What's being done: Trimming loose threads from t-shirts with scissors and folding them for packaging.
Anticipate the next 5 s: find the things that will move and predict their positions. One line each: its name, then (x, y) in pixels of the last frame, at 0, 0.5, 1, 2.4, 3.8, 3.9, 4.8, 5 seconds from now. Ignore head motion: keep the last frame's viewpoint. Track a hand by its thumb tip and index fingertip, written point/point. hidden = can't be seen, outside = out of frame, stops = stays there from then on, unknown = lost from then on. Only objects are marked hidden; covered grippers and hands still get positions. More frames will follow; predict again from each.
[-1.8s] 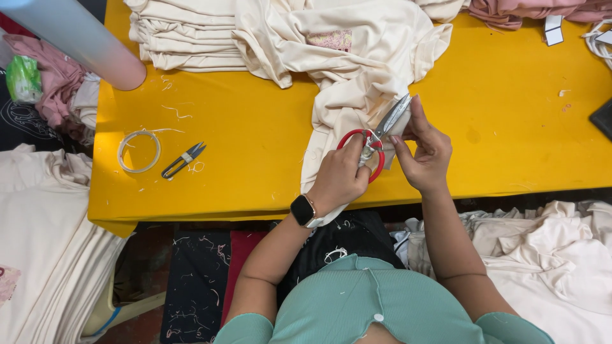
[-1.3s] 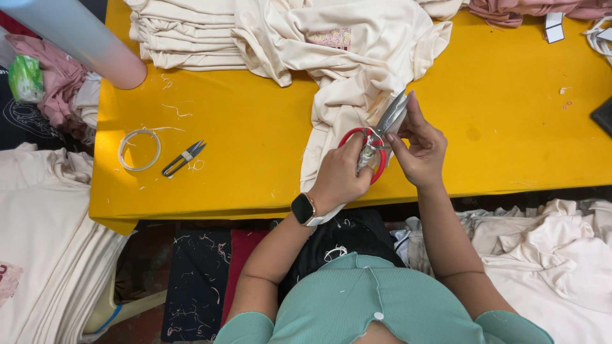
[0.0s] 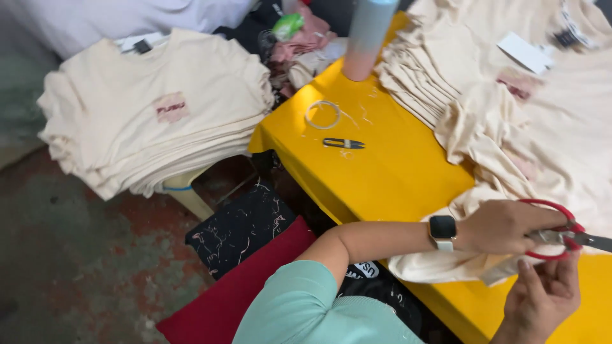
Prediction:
red-handled scissors: (572, 236) (546, 208) (486, 244) (460, 251) (603, 120) (594, 42) (383, 161) (379, 162)
cream FUBU t-shirt: (497, 177) (494, 161) (504, 196) (550, 203) (566, 223) (547, 202) (499, 172) (494, 175)
left hand: (542, 237)/(568, 219) (535, 227)/(547, 199) (490, 264)/(500, 234) (454, 265)/(456, 252) (571, 127)/(607, 125) (566, 67)/(590, 58) (389, 179)/(391, 167) (386, 182)/(388, 170)
right hand: (522, 262)/(572, 239) (520, 267)/(549, 245) (511, 269)/(529, 261) outside (441, 264)/(484, 247) (402, 268)/(412, 247) outside outside

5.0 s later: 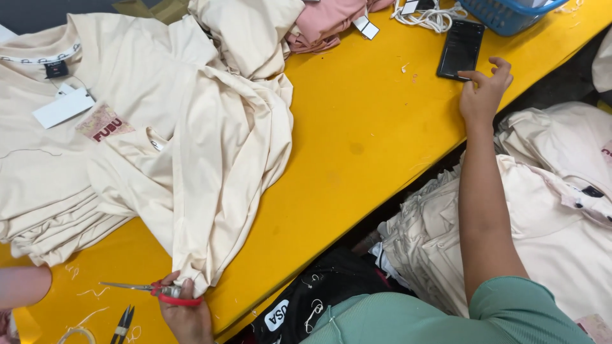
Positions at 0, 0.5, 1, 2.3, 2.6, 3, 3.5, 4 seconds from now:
red-handled scissors: (161, 290) (158, 291) (157, 294) (145, 324) (147, 325) (146, 326) (147, 329) (151, 325)
cream FUBU t-shirt: (210, 162) (211, 167) (209, 169) (206, 168) (208, 169) (209, 172) (210, 175) (214, 169)
left hand: (189, 280)/(176, 275) (188, 282)/(175, 276) (177, 285)/(174, 281) (172, 307)/(162, 304) (176, 308)/(163, 307) (177, 311)/(165, 309) (176, 314)/(164, 311) (183, 311)/(169, 311)
right hand: (474, 82)/(458, 77) (476, 83)/(467, 72) (476, 84)/(478, 66) (468, 95)/(461, 76) (474, 90)/(465, 74) (477, 88)/(470, 70) (489, 63)/(483, 46) (461, 68)/(497, 30)

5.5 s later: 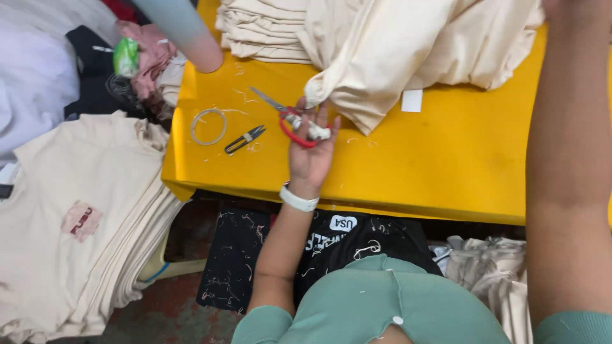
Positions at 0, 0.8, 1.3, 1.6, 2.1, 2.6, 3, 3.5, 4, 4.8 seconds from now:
red-handled scissors: (289, 116) (324, 155) (378, 132) (377, 139) (397, 142) (378, 142) (359, 161) (350, 177) (376, 165) (389, 161)
cream FUBU t-shirt: (402, 48) (405, 71) (414, 70) (415, 75) (417, 72) (411, 72) (406, 73) (406, 72) (410, 77) (411, 75)
left hand: (306, 120)/(302, 101) (340, 161)/(341, 151) (405, 149)/(392, 136) (410, 144)/(396, 136) (404, 147)/(398, 139) (402, 154)/(386, 147) (381, 171)/(369, 165) (369, 187)/(358, 180) (369, 184)/(369, 165) (377, 183)/(382, 160)
right hand: (417, 60)/(416, 61) (367, 138)/(372, 132) (418, 142)/(435, 115) (415, 147)/(438, 118) (416, 148)/(440, 116) (412, 154)/(434, 117) (415, 138)/(428, 102) (409, 134)/(425, 101) (410, 142)/(439, 109) (418, 144)/(445, 114)

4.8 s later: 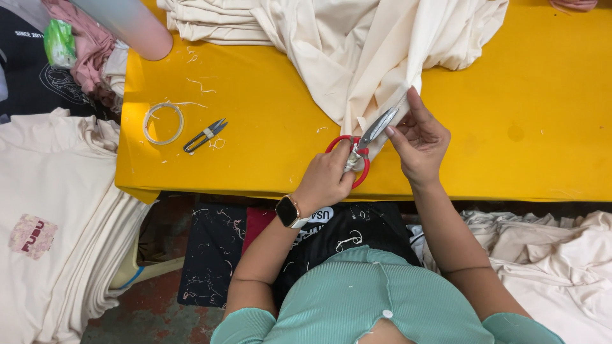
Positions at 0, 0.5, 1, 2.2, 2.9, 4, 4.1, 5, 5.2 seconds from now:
red-handled scissors: (361, 148) (371, 144) (374, 145) (379, 144) (360, 118) (365, 154) (368, 151) (357, 134) (345, 139)
cream FUBU t-shirt: (378, 53) (376, 50) (378, 52) (377, 54) (378, 55) (384, 50) (386, 50) (385, 33) (383, 40)
left hand: (349, 172)/(353, 147) (359, 171)/(363, 142) (364, 173)/(366, 146) (371, 173)/(373, 146) (383, 142)/(373, 116) (356, 176)/(360, 153) (359, 174)/(363, 150) (379, 151)/(365, 136) (367, 155)/(352, 141)
right hand: (389, 128)/(415, 95) (396, 128)/(421, 95) (398, 129)/(423, 96) (404, 130)/(430, 99) (391, 136)/(418, 99) (397, 130)/(428, 100) (397, 130)/(428, 101) (400, 126)/(410, 88) (419, 104)/(427, 66)

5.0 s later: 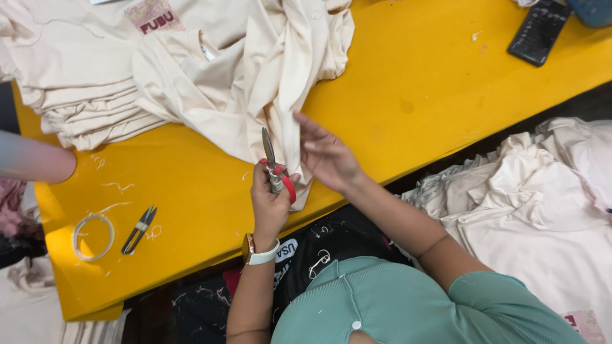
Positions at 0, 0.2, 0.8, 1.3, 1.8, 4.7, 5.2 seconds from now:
red-handled scissors: (274, 170) (265, 179) (240, 212) (232, 231) (211, 236) (154, 211) (154, 211)
cream FUBU t-shirt: (253, 81) (255, 87) (258, 99) (263, 111) (261, 115) hidden hidden
left hand: (299, 176)/(281, 168) (290, 184)/(273, 178) (266, 218)/(254, 210) (253, 237)/(243, 230) (232, 242)/(223, 234) unknown
right hand: (305, 149)/(297, 115) (312, 124)/(302, 91) (307, 106)/(300, 74) (298, 100)/(297, 72) (301, 100)/(306, 59) unknown

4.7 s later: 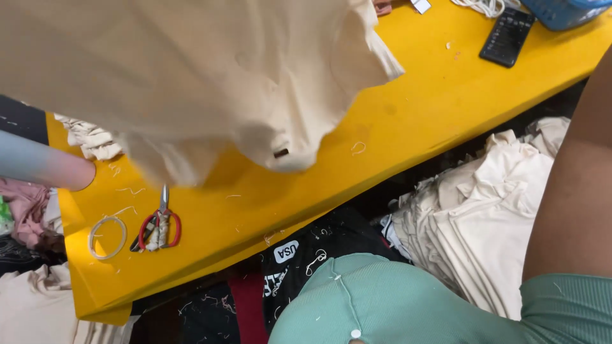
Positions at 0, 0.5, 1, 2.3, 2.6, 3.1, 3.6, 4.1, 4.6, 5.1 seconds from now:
cream FUBU t-shirt: hidden hidden (274, 73) (304, 137) (303, 134) (298, 116) (309, 111) (314, 98) (305, 109) (298, 108)

